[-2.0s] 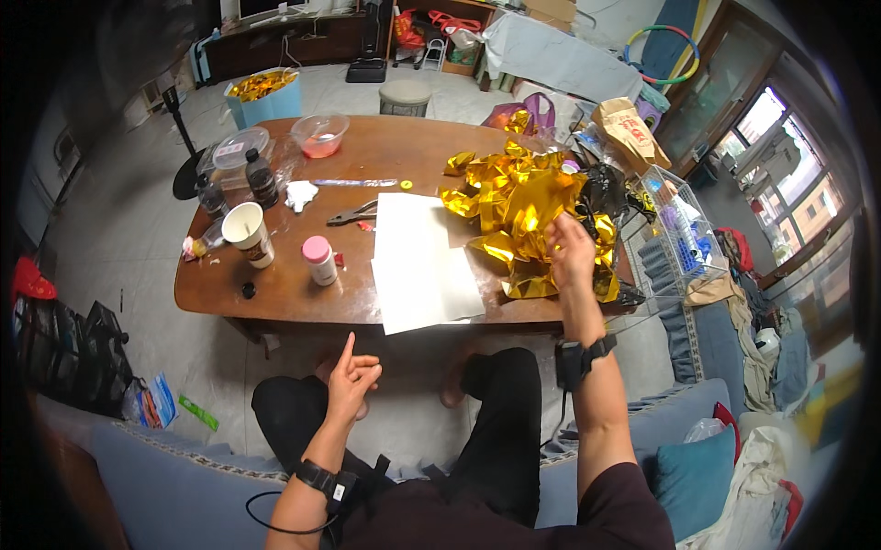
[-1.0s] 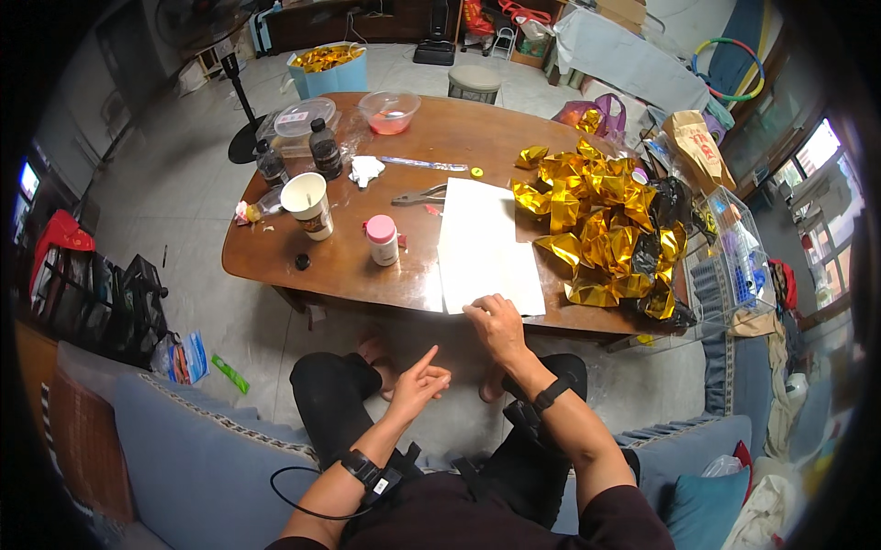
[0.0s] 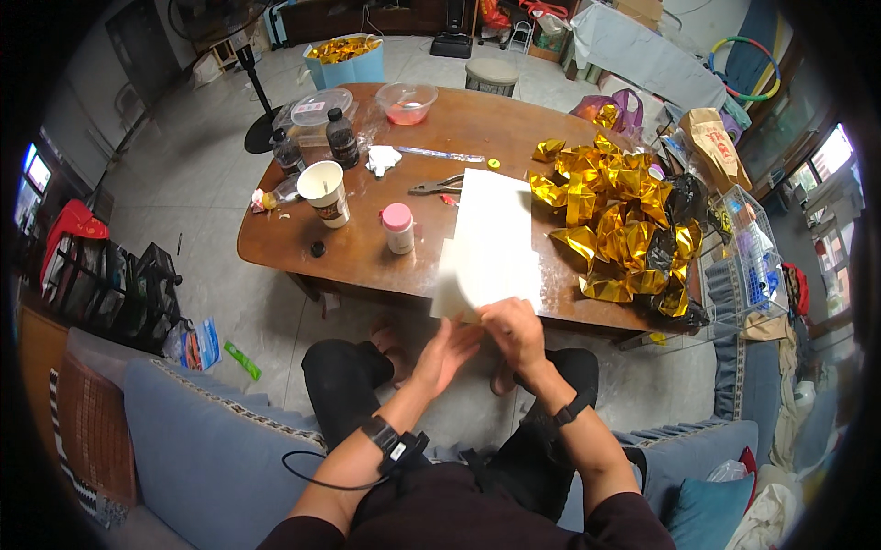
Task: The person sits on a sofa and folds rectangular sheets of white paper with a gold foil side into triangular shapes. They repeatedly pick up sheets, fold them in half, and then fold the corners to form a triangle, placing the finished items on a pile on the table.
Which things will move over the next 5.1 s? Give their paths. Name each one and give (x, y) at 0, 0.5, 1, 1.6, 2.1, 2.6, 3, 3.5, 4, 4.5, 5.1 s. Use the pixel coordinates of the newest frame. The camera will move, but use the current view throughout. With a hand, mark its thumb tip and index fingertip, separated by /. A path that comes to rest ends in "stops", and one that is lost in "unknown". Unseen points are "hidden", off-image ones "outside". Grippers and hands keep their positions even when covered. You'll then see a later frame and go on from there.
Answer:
gold foil paper sheet with white back: (485, 279) (481, 337) (465, 355) (460, 365) (469, 375) (461, 386) (459, 397) (457, 401) (469, 392) (469, 397) (526, 343)
left hand: (443, 318)/(468, 315) (447, 328)/(461, 318) (448, 349)/(453, 343) (458, 359)/(464, 359) (464, 368)/(467, 361) (461, 357)/(467, 358) (455, 366)/(464, 353) (448, 371)/(463, 366) (461, 362)/(462, 336) (454, 372)/(458, 349) (447, 415)/(438, 362)
right hand: (489, 325)/(486, 315) (528, 347)/(522, 340) (486, 365)/(487, 354) (468, 371)/(471, 368) (492, 345)/(493, 347) (481, 351)/(476, 347) (484, 347)/(477, 345) (488, 346)/(478, 347) (483, 354)/(483, 350) (485, 359)/(486, 349) (537, 319)/(534, 312)

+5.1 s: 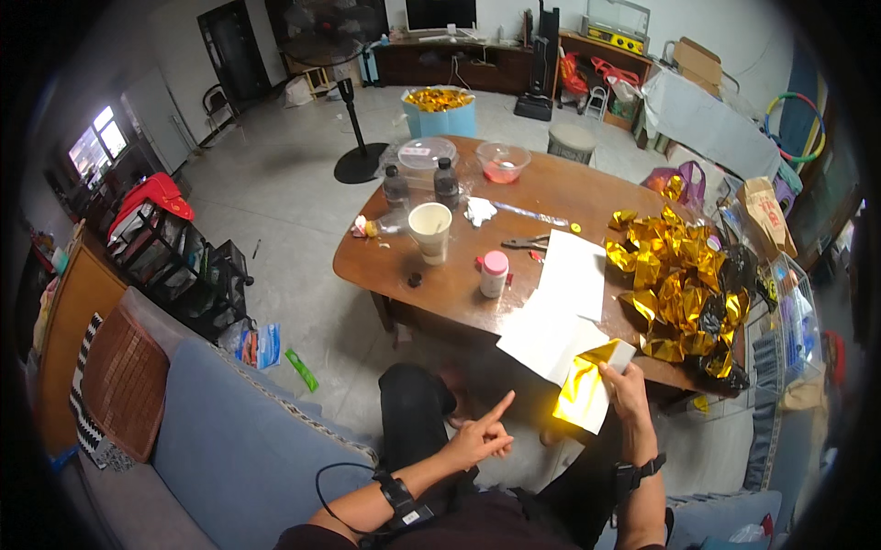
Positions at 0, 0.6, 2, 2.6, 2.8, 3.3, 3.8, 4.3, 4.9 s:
gold foil paper sheet with white back: (589, 386) (521, 377) (529, 376) (537, 408) (536, 417) (536, 410) (535, 397) (534, 413) (532, 393)
left hand: (511, 441)/(512, 393) (508, 415)/(531, 399) (528, 394)/(510, 364) (503, 396)/(517, 386) (512, 411)/(520, 405) (485, 403)/(494, 399) (487, 389)/(499, 383) (497, 407)/(507, 400) (494, 395)/(495, 391)
right hand: (601, 366)/(598, 361) (581, 399)/(590, 376) (562, 397)/(558, 386) (565, 412)/(561, 407) (567, 414)/(562, 410) (578, 416)/(573, 404) (579, 405)/(575, 399) (575, 416)/(572, 408) (571, 406)/(570, 398)

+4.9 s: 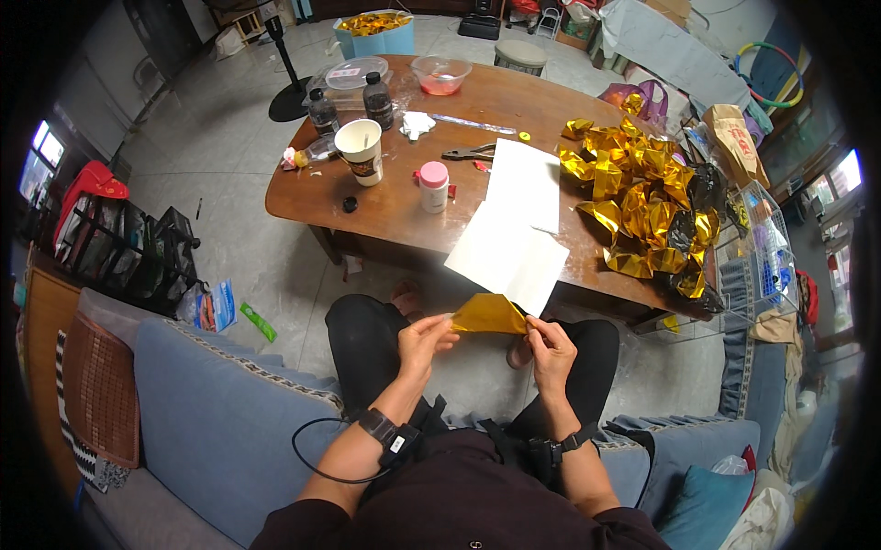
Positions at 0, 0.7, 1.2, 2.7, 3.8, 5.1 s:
gold foil paper sheet with white back: (489, 316) (490, 320) (487, 329) (477, 322) (493, 338) hidden
left hand: (448, 322)/(449, 317) (462, 334)/(462, 318) (452, 326)/(454, 321) (471, 344)/(451, 296) (476, 320)/(449, 275) (474, 337)/(474, 321)
right hand: (533, 328)/(532, 320) (529, 325)/(531, 318) (521, 338)/(528, 329) (488, 348)/(493, 350) (517, 326)/(517, 331) (537, 288)/(547, 287)

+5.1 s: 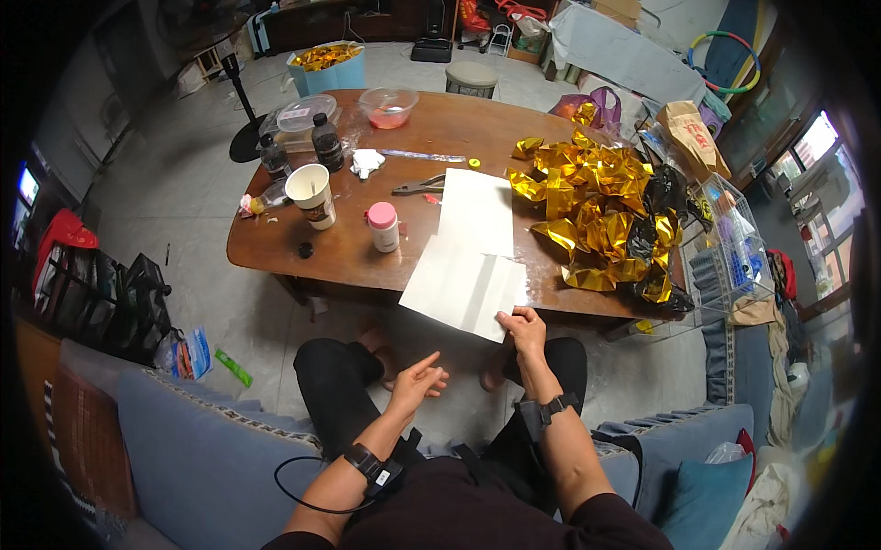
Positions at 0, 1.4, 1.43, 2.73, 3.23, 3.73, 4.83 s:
gold foil paper sheet with white back: (461, 287) (541, 166) (543, 171) (468, 353) (455, 371) (457, 372) (457, 399)
gold foil paper sheet with white back: (507, 291) (503, 228) stops
left hand: (439, 370)/(438, 354) (449, 371)/(450, 356) (451, 370)/(452, 355) (436, 345)/(444, 327) (459, 368)/(461, 356) (452, 369)/(456, 359) (448, 374)/(461, 365)
right hand: (498, 314)/(508, 312) (556, 209)/(559, 206) (553, 213)/(555, 211) (478, 374)/(478, 361) (464, 383)/(467, 372) (472, 374)/(477, 377) (482, 350)/(470, 350)

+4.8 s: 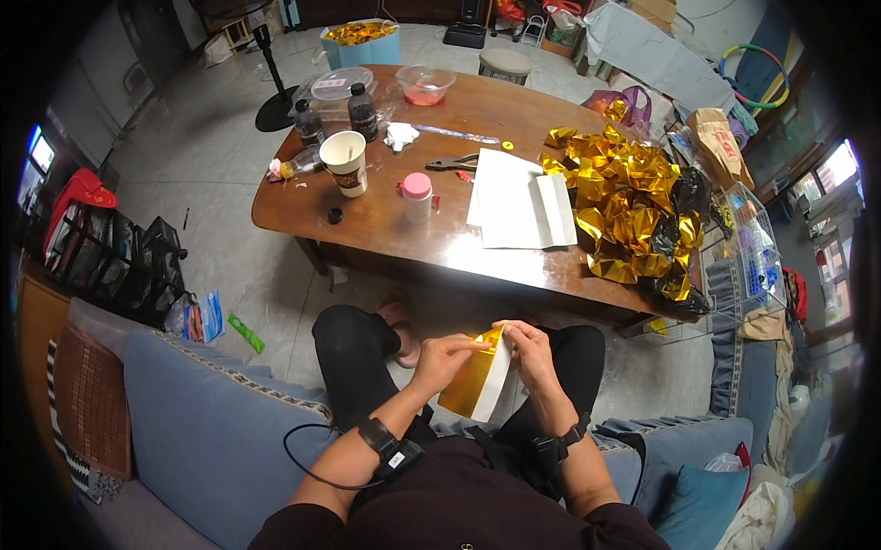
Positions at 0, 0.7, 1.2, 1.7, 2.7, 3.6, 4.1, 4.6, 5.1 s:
gold foil paper sheet with white back: (478, 375) (461, 373) (476, 367) (478, 384) (486, 355) (456, 312) (464, 313) (473, 344) (471, 366)
left hand: (471, 349)/(485, 342) (449, 350)/(464, 346) (448, 349)/(459, 328) (459, 361)/(466, 339) (461, 387)/(486, 370) (460, 345)/(464, 342) (459, 332)/(440, 305) (426, 341)/(436, 327) (443, 356)/(449, 347)
right hand: (506, 329)/(494, 328) (509, 317)/(497, 322) (496, 331)/(493, 331) (497, 338)/(494, 338) (484, 332)/(479, 317) (486, 353)/(488, 351) (490, 341)/(499, 325) (508, 345)/(502, 343) (508, 352)/(499, 349)

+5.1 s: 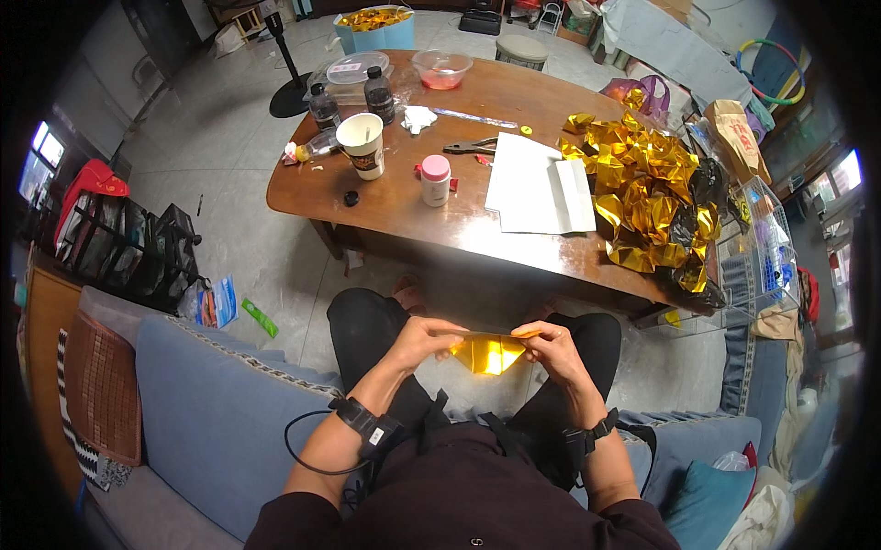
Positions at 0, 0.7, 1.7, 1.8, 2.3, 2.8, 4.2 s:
gold foil paper sheet with white back: (487, 351) (487, 314) (483, 314) (483, 314) (490, 314) (485, 329) (482, 344)
left hand: (459, 340)/(466, 331) (445, 320)/(448, 316) (440, 318)/(442, 315) (439, 319)/(442, 316) (455, 328)/(453, 318) (451, 328)/(451, 323) (468, 356)/(459, 303)
right hand: (525, 337)/(516, 334) (528, 322)/(522, 320) (509, 333)/(516, 309) (508, 333)/(515, 309) (517, 328)/(524, 310) (515, 331)/(520, 324) (502, 334)/(506, 331)

